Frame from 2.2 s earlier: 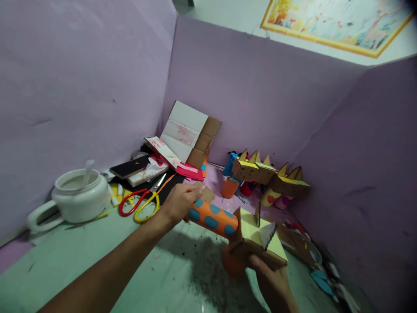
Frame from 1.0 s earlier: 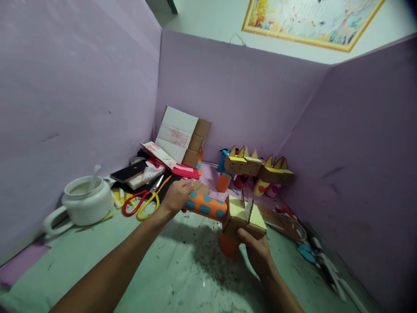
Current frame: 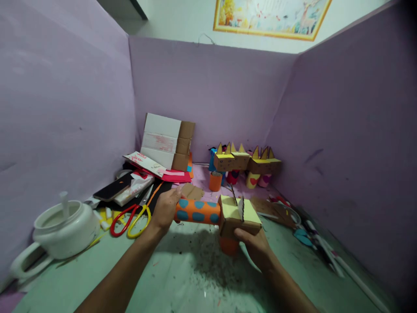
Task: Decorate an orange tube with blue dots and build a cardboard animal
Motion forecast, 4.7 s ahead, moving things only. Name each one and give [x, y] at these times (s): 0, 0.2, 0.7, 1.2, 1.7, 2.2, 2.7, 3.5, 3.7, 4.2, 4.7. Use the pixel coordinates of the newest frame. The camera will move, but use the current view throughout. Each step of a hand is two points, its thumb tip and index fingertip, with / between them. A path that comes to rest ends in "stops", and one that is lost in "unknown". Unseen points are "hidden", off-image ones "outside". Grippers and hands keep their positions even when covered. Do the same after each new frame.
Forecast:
right hand: [235, 228]/[234, 202] [235, 228]/[234, 201] [236, 229]/[232, 203] [237, 231]/[235, 201] [238, 229]/[232, 203] [238, 231]/[233, 199] [238, 230]/[234, 199] [233, 244]/[249, 202] [229, 248]/[253, 207] [236, 226]/[238, 198] [240, 226]/[242, 196]

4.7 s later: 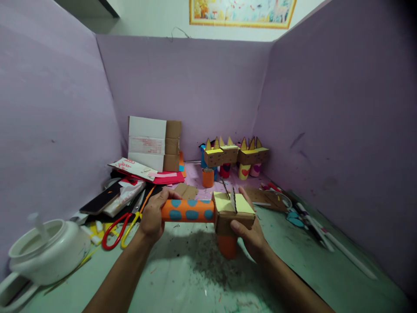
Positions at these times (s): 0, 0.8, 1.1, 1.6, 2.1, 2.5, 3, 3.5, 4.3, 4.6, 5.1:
cardboard animal with blue-dotted orange tubes: [218, 214] [220, 213] [220, 213] [218, 215] [219, 214] [220, 214] [219, 215] [225, 211] [246, 200] [238, 205] [209, 225]
left hand: [173, 186]/[176, 200] [173, 188]/[177, 201] [172, 188]/[177, 202] [172, 188]/[176, 202] [173, 190]/[177, 202] [174, 190]/[177, 202] [174, 190]/[177, 202] [152, 177]/[170, 181] [205, 207]/[202, 209] [204, 208]/[197, 200] [206, 215]/[195, 191]
right hand: [232, 220]/[234, 190] [235, 218]/[234, 188] [234, 222]/[236, 188] [232, 224]/[231, 193] [233, 222]/[227, 193] [234, 223]/[229, 192] [233, 223]/[231, 192] [242, 217]/[240, 188] [256, 194]/[229, 196] [248, 196]/[221, 205] [220, 208]/[195, 229]

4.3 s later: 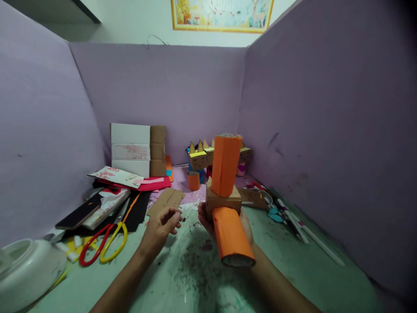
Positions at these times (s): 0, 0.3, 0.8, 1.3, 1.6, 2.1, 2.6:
cardboard animal with blue-dotted orange tubes: [223, 202] [215, 208] [187, 231] [185, 232] [187, 232] [192, 230] [198, 219]
left hand: [183, 212]/[182, 215] [182, 214]/[178, 205] [180, 221]/[172, 198] [179, 221]/[170, 204] [180, 225]/[169, 207] [181, 234]/[172, 212] [181, 235]/[173, 198]
right hand: [232, 195]/[208, 199] [225, 198]/[200, 209] [201, 211]/[174, 235] [199, 215]/[170, 241] [200, 215]/[171, 234] [201, 213]/[175, 226] [213, 204]/[190, 213]

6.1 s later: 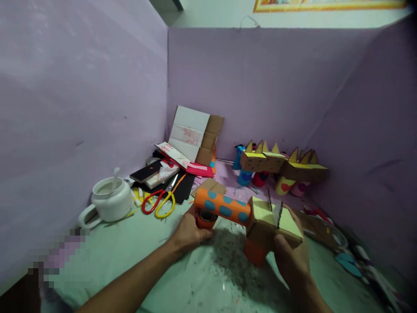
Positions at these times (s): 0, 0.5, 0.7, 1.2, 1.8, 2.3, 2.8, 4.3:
left hand: [212, 234]/[210, 210] [211, 226]/[208, 211] [212, 225]/[206, 208] [203, 232]/[206, 209] [200, 236]/[205, 214] [199, 236]/[204, 214] [200, 237]/[204, 214] [200, 232]/[195, 209]
right hand: [273, 231]/[278, 207] [272, 234]/[277, 209] [270, 233]/[277, 208] [273, 245]/[283, 211] [277, 253]/[301, 236] [289, 254]/[299, 246] [294, 258]/[302, 248] [300, 290]/[300, 279]

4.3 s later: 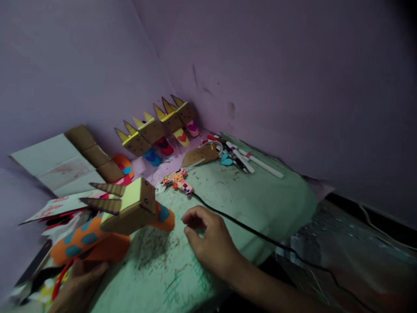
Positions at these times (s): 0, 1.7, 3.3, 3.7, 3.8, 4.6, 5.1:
cardboard animal with blue-dotted orange tubes: [121, 219] [153, 204] hidden hidden hidden [113, 208] [113, 208]
short orange tube: hidden [112, 253] [114, 248] [115, 246] [112, 244] [93, 260] [124, 250]
left hand: [115, 264]/[108, 245] [118, 268]/[117, 248] [121, 265]/[122, 241] [123, 263]/[121, 243] [120, 262]/[119, 241] [102, 272]/[101, 247] [132, 258]/[134, 239]
right hand: [188, 229]/[183, 223] [171, 225]/[181, 214] unknown

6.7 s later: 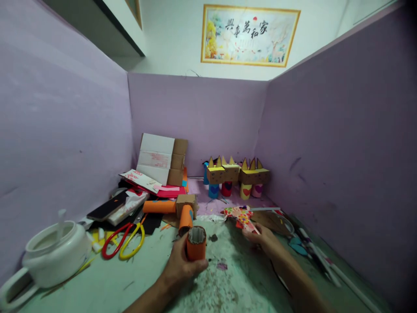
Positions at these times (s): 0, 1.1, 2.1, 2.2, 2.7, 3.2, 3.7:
colorful patterned glue gun: [240, 217] [240, 238] [233, 246] stops
left hand: [208, 262]/[203, 244] [203, 257]/[198, 240] [199, 252]/[194, 234] [198, 252]/[193, 233] [197, 252]/[193, 233] [197, 253]/[196, 233] [197, 255]/[197, 234]
right hand: [242, 230]/[243, 229] [243, 258]/[240, 260] [240, 268]/[228, 257] [239, 267]/[230, 260] [237, 268]/[235, 265] [237, 265]/[237, 262] [237, 261]/[237, 263]

